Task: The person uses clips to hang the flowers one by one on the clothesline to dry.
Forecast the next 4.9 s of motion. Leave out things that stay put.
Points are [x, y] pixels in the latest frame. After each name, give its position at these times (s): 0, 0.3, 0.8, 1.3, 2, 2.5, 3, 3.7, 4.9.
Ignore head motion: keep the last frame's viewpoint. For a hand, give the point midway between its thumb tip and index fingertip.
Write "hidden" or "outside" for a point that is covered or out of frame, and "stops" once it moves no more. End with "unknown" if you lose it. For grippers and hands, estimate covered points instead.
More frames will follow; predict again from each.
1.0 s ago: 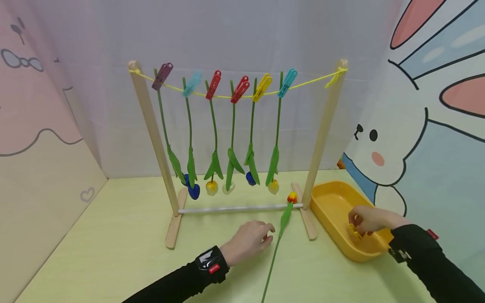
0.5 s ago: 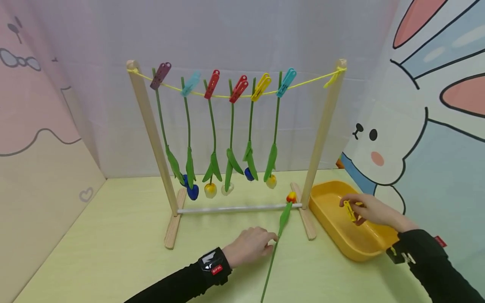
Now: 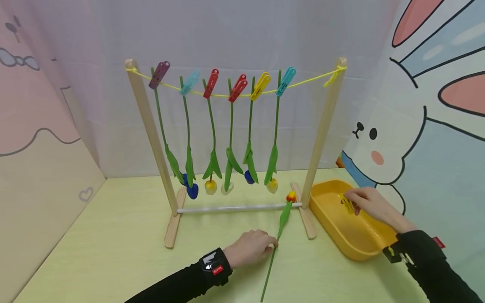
red and yellow artificial tulip: [278, 239] [278, 239] [278, 239] [278, 238] [279, 238] [277, 238] [285, 229] [297, 198] [296, 144]
yellow clothespin: [348, 204] [341, 196] [334, 192] [332, 191] [333, 187] [333, 187] [335, 182] [343, 156] [340, 101]
left hand: [273, 249] [272, 249] [274, 250] [274, 245] [280, 247] [278, 244] [283, 232] [295, 198] [298, 149]
right hand: [343, 199] [338, 201] [325, 190] [323, 190] [324, 189] [324, 189] [329, 184] [343, 157] [342, 100]

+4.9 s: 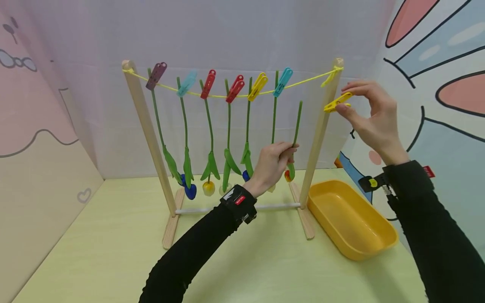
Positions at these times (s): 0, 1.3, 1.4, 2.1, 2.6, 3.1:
red and yellow artificial tulip: [294, 145] [296, 126] stops
yellow clothespin: [338, 102] [319, 68] [318, 67] [316, 70] [313, 72] [311, 73]
left hand: [296, 150] [300, 131] [301, 131] [301, 132] stops
right hand: [340, 101] [321, 68] [319, 66] [320, 67] [316, 68] [315, 68]

